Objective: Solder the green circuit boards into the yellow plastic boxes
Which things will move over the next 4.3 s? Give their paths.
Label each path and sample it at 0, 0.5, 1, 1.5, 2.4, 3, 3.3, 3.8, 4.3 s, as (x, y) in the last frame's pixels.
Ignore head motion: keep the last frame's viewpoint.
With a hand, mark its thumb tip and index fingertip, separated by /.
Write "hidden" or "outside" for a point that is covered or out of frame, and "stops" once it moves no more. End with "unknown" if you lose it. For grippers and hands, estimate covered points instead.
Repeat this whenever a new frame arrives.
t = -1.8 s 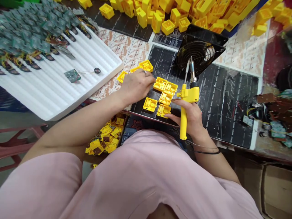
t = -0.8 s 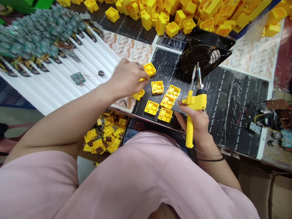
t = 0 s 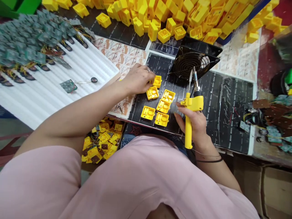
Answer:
yellow soldering gun: (190, 112) (181, 111) (177, 112) (178, 111) (187, 115) (199, 116) (178, 126) (169, 128) (175, 126)
yellow plastic box: (156, 81) (160, 91) stops
yellow plastic box: (152, 93) (155, 104) stops
yellow plastic box: (144, 75) (144, 75) (146, 75) (152, 88) (148, 89) stops
green circuit board with wires: (69, 86) (69, 86) (69, 86) (69, 86) (62, 68) hidden hidden hidden hidden
left hand: (151, 83)/(153, 84) (161, 109)/(165, 91) (145, 87)/(150, 78) (157, 100)/(157, 89) (75, 71)/(83, 72) (134, 106)/(135, 108) (134, 107)/(134, 109) (134, 107)/(133, 110) (134, 106)/(132, 110)
right hand: (176, 113)/(176, 110) (162, 126)/(169, 110) (161, 134)/(166, 113) (161, 128)/(165, 109) (180, 119)/(181, 100) (196, 112)/(195, 101) (168, 126)/(172, 117) (157, 127)/(163, 127) (164, 124)/(170, 125)

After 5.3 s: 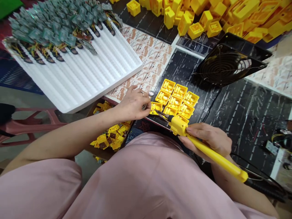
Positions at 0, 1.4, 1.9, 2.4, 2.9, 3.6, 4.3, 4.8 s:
yellow soldering gun: (193, 139) hidden hidden (207, 118) (213, 127) (190, 97) (197, 114) (201, 126)
green circuit board with wires: hidden hidden hidden (104, 43) (123, 60) (117, 48) stops
left hand: (148, 109)/(146, 110) (151, 113)/(148, 113) (88, 49)/(93, 47) (84, 11)/(95, 27) (122, 61)/(127, 58) (156, 84)/(163, 70) (154, 92)/(155, 92) (154, 96)/(153, 97)

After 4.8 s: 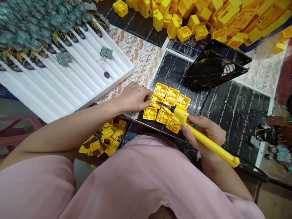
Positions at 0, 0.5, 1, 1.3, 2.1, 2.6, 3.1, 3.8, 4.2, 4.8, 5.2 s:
yellow soldering gun: (194, 130) (187, 129) (194, 130) (195, 128) (187, 124) (196, 126) (204, 122) (187, 92) (177, 82) (221, 123) (224, 114)
green circuit board with wires: (106, 52) (106, 52) (106, 52) (106, 52) (106, 52) (106, 52) (106, 52) (135, 75) (147, 82) (146, 89) (146, 91)
left hand: (147, 100)/(147, 101) (147, 101)/(146, 102) (148, 101)/(146, 102) (148, 100)/(147, 102) (152, 94)/(150, 97) (151, 95)/(150, 99) (148, 80)/(147, 82) (139, 70)/(143, 75) (139, 65)/(140, 65) (153, 80)/(155, 81) (151, 84)/(153, 85)
right hand: (182, 125)/(188, 120) (173, 124)/(180, 126) (179, 122)/(187, 126) (180, 121)/(187, 114) (174, 119)/(183, 122) (180, 118)/(188, 122) (197, 121)/(205, 104) (170, 88)/(169, 79) (162, 86)/(163, 78) (208, 123)/(224, 97) (224, 102)/(215, 99)

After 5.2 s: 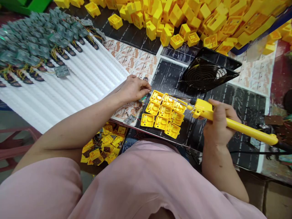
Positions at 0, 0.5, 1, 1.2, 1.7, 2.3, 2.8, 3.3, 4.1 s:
yellow soldering gun: (219, 119) (191, 123) (187, 124) (184, 124) (190, 120) (195, 116) (190, 118) (192, 119) (189, 122)
left hand: (148, 90)/(150, 91) (150, 95)/(150, 97) (150, 96)/(150, 98) (151, 95)/(150, 98) (150, 91)/(150, 93) (153, 91)/(152, 93) (153, 91)/(153, 93) (148, 91)/(148, 91) (148, 97)/(147, 98)
right hand: (218, 106)/(210, 103) (179, 116)/(186, 114) (175, 118)/(182, 122) (173, 118)/(179, 122) (177, 114)/(185, 118) (180, 110)/(187, 114) (177, 111)/(184, 114) (180, 112)/(187, 109) (177, 117)/(185, 116)

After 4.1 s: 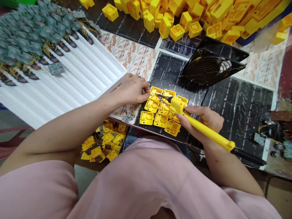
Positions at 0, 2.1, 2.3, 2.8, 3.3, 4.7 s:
yellow soldering gun: (189, 119) (203, 131) (190, 126) (200, 134) hidden (219, 121)
green circuit board with wires: (56, 68) (75, 58) (162, 120) (172, 126) hidden hidden
left hand: (147, 94)/(146, 95) (84, 69)/(100, 60) (160, 121)/(168, 110) (175, 119)/(179, 111) (159, 93)/(159, 93) (162, 95)/(160, 97)
right hand: (177, 114)/(184, 113) (185, 126)/(185, 109) (164, 126)/(173, 117) (171, 126)/(185, 126) unknown

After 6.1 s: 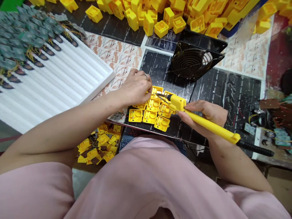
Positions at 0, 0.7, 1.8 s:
yellow soldering gun: (193, 116) (198, 112) (194, 114)
right hand: (177, 112)/(185, 112) (181, 109)/(190, 108) (180, 109)/(185, 95)

